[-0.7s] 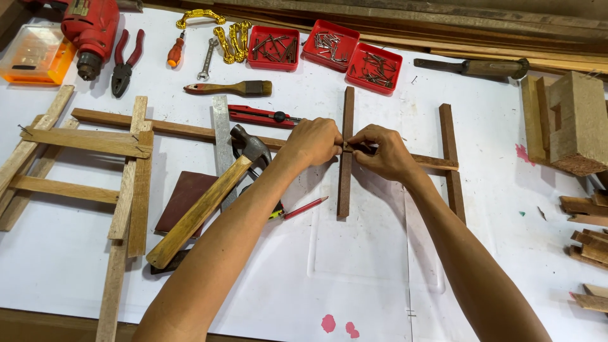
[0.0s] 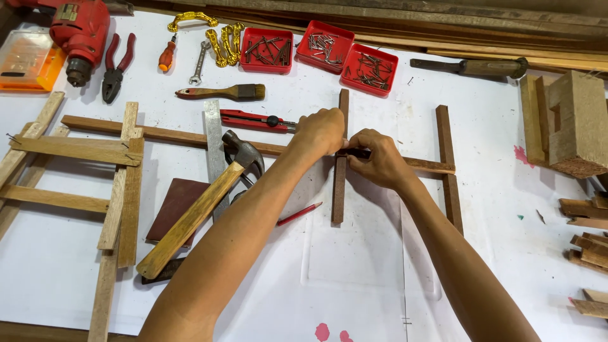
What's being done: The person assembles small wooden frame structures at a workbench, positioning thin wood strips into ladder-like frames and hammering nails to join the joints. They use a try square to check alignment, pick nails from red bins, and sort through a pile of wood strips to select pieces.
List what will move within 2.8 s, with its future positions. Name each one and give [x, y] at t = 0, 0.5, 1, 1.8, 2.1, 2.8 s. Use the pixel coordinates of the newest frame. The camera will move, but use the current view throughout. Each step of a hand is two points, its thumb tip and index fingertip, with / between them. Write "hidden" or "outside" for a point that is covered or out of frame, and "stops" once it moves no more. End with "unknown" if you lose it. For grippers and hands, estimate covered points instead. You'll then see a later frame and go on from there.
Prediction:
claw hammer with wooden handle: [203, 207] [203, 207] [203, 207] [194, 201] [214, 182] [283, 163]
left hand: [348, 145]/[333, 139] [347, 162]/[337, 139] [217, 172]/[207, 148] [197, 204]/[199, 184] [220, 189]/[223, 172] [315, 166]/[303, 156]
right hand: [353, 158]/[347, 149] [354, 164]/[346, 139] [251, 174]/[229, 149] [230, 170]/[224, 158] [251, 165]/[250, 151] [369, 153]/[370, 114]

